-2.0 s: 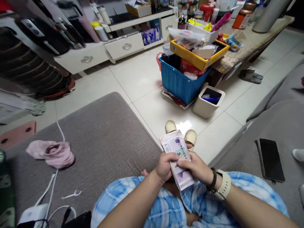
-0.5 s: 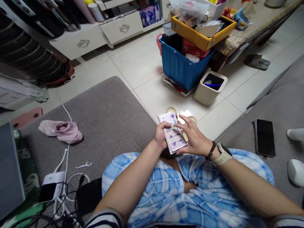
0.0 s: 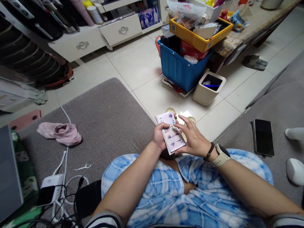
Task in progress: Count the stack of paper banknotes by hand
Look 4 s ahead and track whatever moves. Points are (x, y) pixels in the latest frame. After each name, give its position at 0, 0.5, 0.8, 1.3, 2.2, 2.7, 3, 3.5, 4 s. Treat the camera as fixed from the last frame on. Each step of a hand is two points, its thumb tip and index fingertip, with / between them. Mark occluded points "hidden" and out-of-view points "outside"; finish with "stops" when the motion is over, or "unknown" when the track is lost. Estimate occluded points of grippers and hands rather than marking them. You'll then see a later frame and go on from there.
stack of paper banknotes: (171, 132) (178, 140) (184, 127) (180, 130) (179, 128) (176, 126) stops
left hand: (170, 126)/(176, 115) (179, 135)/(186, 129) (178, 128)/(175, 122) (177, 126)/(180, 127) (175, 126)/(178, 126) (175, 126)/(176, 126) (171, 124)/(174, 124) stops
right hand: (176, 154)/(174, 125) (180, 130)/(179, 130) (187, 121)/(185, 119) (183, 125)/(181, 124) (183, 123)/(183, 123) (183, 124)/(187, 127) (183, 124)/(186, 128) (184, 124)/(184, 127) (185, 123)/(185, 129)

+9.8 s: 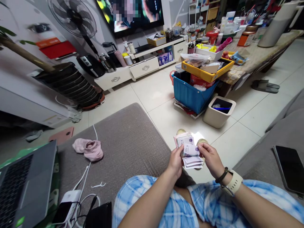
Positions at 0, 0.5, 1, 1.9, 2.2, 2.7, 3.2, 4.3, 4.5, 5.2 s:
stack of paper banknotes: (188, 149) (187, 149) (188, 150) (188, 150) (189, 152) (189, 150) (188, 150) outside hidden hidden
left hand: (184, 145)/(187, 145) (184, 144)/(187, 144) (183, 144)/(186, 144) (186, 146)/(187, 144) (188, 150)/(187, 145) (186, 146)/(188, 144) (184, 145)/(186, 144) outside unknown
right hand: (198, 146)/(199, 151) (198, 146)/(199, 152) (198, 146)/(199, 152) (196, 147)/(198, 153) (197, 146)/(200, 145) (197, 146)/(199, 151) (197, 147)/(198, 151) outside unknown

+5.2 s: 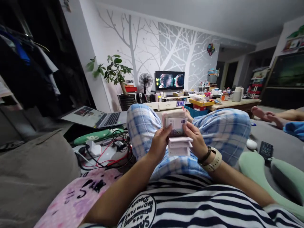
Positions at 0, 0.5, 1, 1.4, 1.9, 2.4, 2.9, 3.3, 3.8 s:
stack of paper banknotes: (176, 130) (170, 138) (165, 152) (172, 148) (165, 150) (173, 154) (183, 147) (178, 149) (178, 146)
left hand: (172, 126)/(175, 123) (167, 131)/(172, 128) (161, 140)/(167, 137) (169, 139)/(173, 135) (163, 144)/(168, 142) (172, 148)/(174, 144) (180, 139)/(182, 139) (175, 141)/(179, 140) (173, 137)/(178, 136)
right hand: (183, 125)/(176, 123) (172, 146)/(171, 125) (168, 156)/(165, 133) (175, 152)/(173, 133) (174, 148)/(178, 136) (180, 145)/(184, 148) (191, 139)/(194, 144) (187, 142)/(190, 147) (185, 139)/(188, 143)

